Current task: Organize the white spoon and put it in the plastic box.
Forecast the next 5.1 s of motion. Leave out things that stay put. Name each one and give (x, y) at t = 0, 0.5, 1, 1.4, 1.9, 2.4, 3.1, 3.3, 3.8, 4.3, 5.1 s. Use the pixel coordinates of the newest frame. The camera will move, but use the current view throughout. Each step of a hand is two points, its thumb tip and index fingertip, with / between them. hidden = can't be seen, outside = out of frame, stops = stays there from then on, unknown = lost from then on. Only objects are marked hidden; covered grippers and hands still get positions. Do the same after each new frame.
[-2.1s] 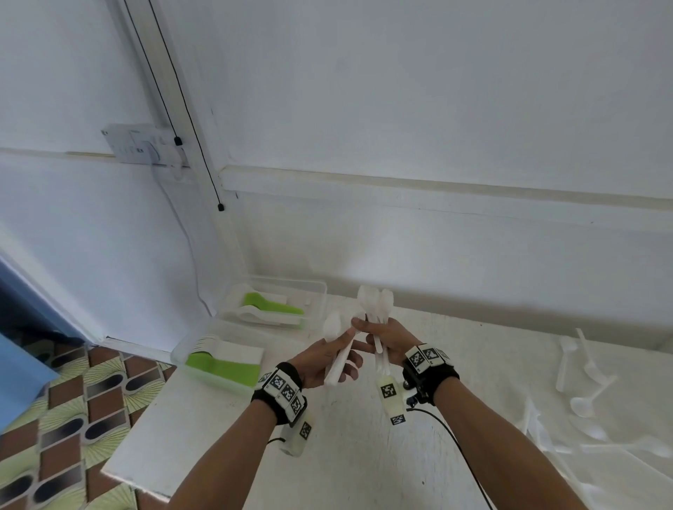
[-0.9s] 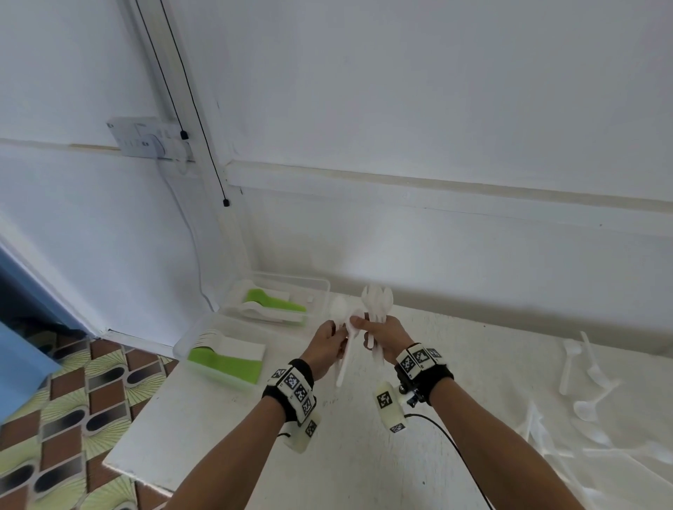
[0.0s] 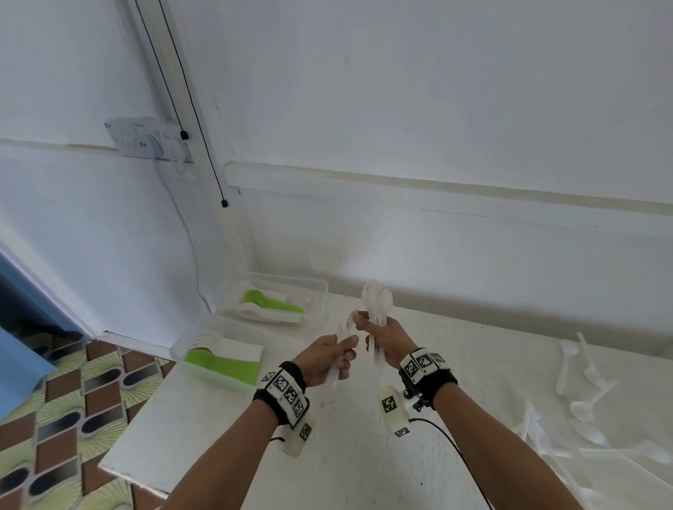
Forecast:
stack of white plastic spoons: (341, 349) (335, 335) (342, 340) (338, 339) (342, 342) (344, 344) (340, 340) (344, 345) (336, 333) (337, 331) (338, 344)
bunch of white plastic spoons: (377, 313) (364, 323) (365, 324) (366, 324) (365, 323) (359, 323) (364, 315) (364, 318) (356, 318) (361, 325) (379, 321)
left hand: (358, 338)/(350, 347) (336, 328)/(342, 337) (343, 327)/(358, 331) (339, 327)/(350, 337) (346, 329)/(355, 334) (345, 329)/(359, 334) (345, 323)/(351, 323) (347, 327)/(358, 326) (339, 322)/(349, 334) (343, 321)/(351, 325) (350, 332)/(353, 337)
right hand: (356, 316)/(356, 319) (348, 327)/(347, 333) (341, 333)/(350, 339) (346, 325)/(353, 330) (357, 332)/(355, 329) (352, 331)/(353, 324) (351, 322)/(351, 317) (348, 327)/(347, 323) (349, 326)/(352, 324) (353, 329)/(366, 338) (360, 321)/(360, 330)

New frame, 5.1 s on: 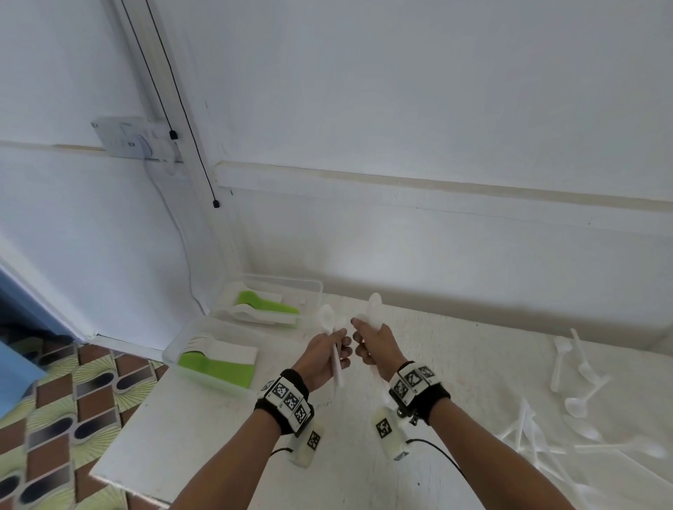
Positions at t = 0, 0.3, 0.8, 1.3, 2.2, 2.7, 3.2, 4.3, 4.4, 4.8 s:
stack of white plastic spoons: (333, 345) (336, 355) (341, 360) (336, 351) (342, 359) (339, 358) (338, 360) (341, 364) (336, 363) (334, 346)
bunch of white plastic spoons: (374, 321) (383, 317) (386, 322) (377, 328) (372, 343) (364, 355) (364, 346) hidden hidden hidden
left hand: (345, 333)/(349, 338) (356, 338)/(362, 342) (359, 345)/(358, 351) (350, 330)/(348, 339) (354, 344)/(361, 350) (351, 337)/(359, 334) (345, 341)/(356, 349) (354, 343)/(359, 353) (352, 341)/(352, 350) (343, 341)/(346, 352)
right hand: (355, 321)/(355, 330) (356, 321)/(364, 330) (357, 317)/(363, 326) (366, 323)/(359, 328) (357, 326)/(360, 333) (354, 325)/(348, 335) (344, 328)/(351, 343) (348, 322)/(334, 341) (348, 321)/(334, 339) (340, 311)/(321, 330)

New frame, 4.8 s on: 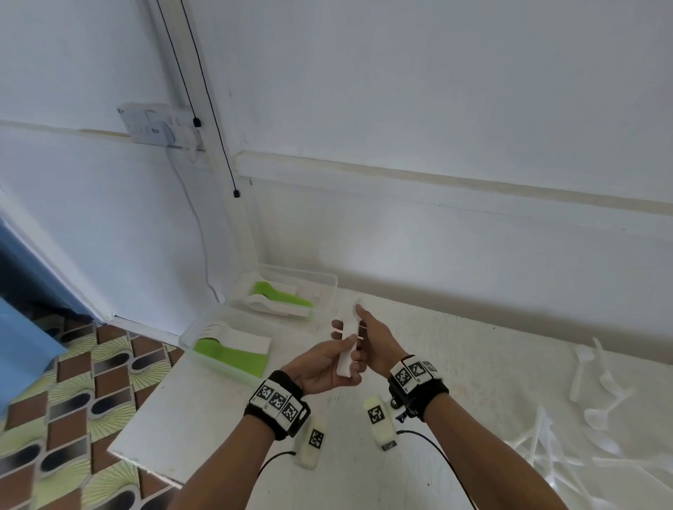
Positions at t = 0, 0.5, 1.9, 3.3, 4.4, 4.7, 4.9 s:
stack of white plastic spoons: (349, 342) hidden hidden (253, 373) stops
white plastic spoons: (606, 371) (606, 371) (606, 371) (606, 371) hidden hidden (653, 386)
white plastic spoons: (607, 410) (607, 410) (607, 410) (607, 410) (607, 410) (607, 410) (623, 418)

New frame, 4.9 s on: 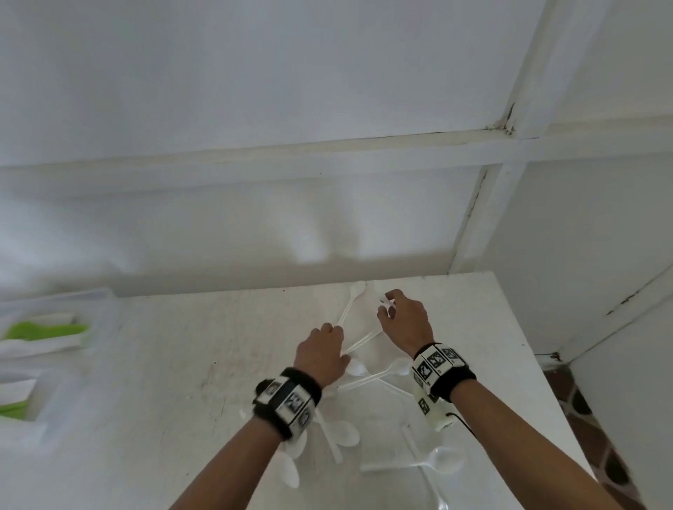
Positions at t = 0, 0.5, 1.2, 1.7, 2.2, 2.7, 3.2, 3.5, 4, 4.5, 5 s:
white plastic spoons: (387, 305) (355, 277) (345, 297) (352, 378) (402, 359) (461, 375) (463, 382) (470, 372) (432, 448) (394, 444) (384, 386)
white plastic spoons: (357, 344) (325, 341) (278, 337) (300, 357) (352, 347) (386, 342) (417, 388) (431, 455) (380, 370) (347, 352) (284, 362)
left hand: (346, 350)/(342, 338) (305, 346)/(316, 330) (282, 338)/(284, 334) (297, 361)/(301, 356) (360, 359)/(339, 368) (377, 361)/(360, 338) (424, 412)/(402, 383) (417, 458)/(409, 445) (368, 371)/(360, 366) (358, 359)/(339, 364) (314, 375)/(292, 385)
right hand: (382, 306)/(385, 300) (344, 285)/(366, 289) (334, 307)/(344, 300) (363, 387)/(354, 377) (401, 377)/(406, 359) (443, 371)/(464, 374) (459, 390)/(472, 389) (471, 393)/(480, 396) (450, 466)/(433, 445) (421, 452)/(412, 439) (388, 403)/(386, 389)

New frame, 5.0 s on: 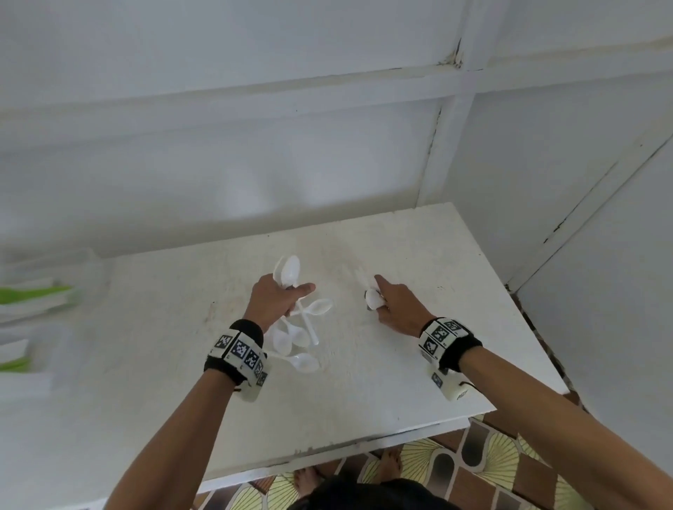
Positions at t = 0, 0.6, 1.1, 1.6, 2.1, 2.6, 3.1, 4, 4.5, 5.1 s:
white plastic spoons: (371, 293) (297, 283) (288, 260) (246, 262) (265, 278) (266, 289) (292, 283) (295, 278) (326, 255) (343, 270)
white plastic spoons: (287, 273) (236, 303) (233, 311) (193, 273) (213, 277) (209, 292) (253, 291) (250, 306) (287, 359) (293, 303)
left hand: (313, 287)/(294, 299) (253, 307)/(240, 315) (237, 320)/(225, 322) (209, 280)/(198, 284) (235, 278)/(227, 289) (227, 298)/(215, 306) (245, 293)/(246, 289) (246, 318)/(249, 307) (277, 359)/(288, 344) (289, 314)/(286, 299)
right hand: (376, 306)/(373, 296) (292, 297)/(313, 297) (295, 271)/(307, 280) (232, 281)/(248, 282) (269, 289)/(271, 282) (275, 289)/(271, 287) (300, 288)/(301, 281) (310, 277)/(307, 265) (325, 263)/(326, 275) (335, 275)/(339, 278)

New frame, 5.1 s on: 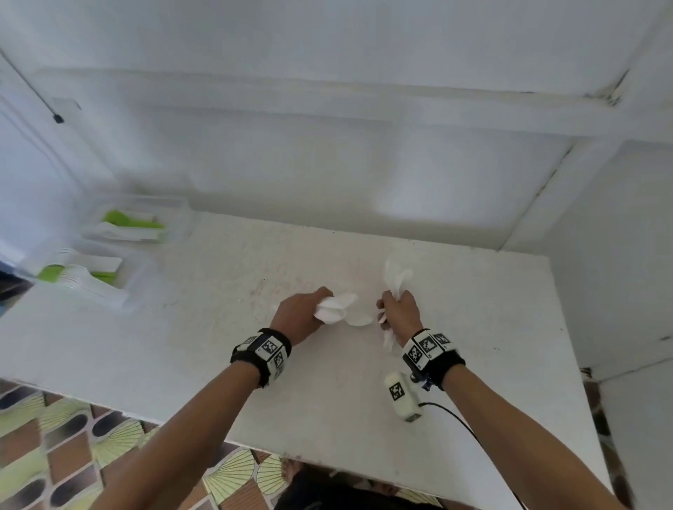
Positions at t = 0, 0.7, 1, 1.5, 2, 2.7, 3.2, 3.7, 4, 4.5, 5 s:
white plastic spoons: (394, 292) (330, 270) (238, 240) (195, 220) (207, 210) (238, 216) (222, 221) (231, 221) (211, 223) (215, 225) (219, 219)
white plastic spoons: (333, 308) (255, 257) (192, 243) (151, 236) (158, 239) (169, 244) (181, 238) (172, 246) (185, 249) (180, 251) (177, 260)
left hand: (325, 317)/(327, 301) (263, 271)/(269, 269) (208, 241)/(208, 254) (170, 238)/(170, 251) (171, 216)/(177, 239) (186, 235)/(187, 238) (195, 237)/(201, 241) (186, 237)/(195, 246) (196, 243)/(211, 252) (192, 245)/(205, 261) (195, 252)/(192, 258)
right hand: (384, 294)/(386, 299) (316, 270)/(317, 269) (221, 231)/(229, 251) (184, 227)/(185, 238) (191, 215)/(191, 216) (226, 222)/(227, 227) (202, 220)/(204, 240) (220, 225)/(225, 233) (208, 232)/(213, 239) (196, 225)/(207, 245) (204, 226)/(213, 232)

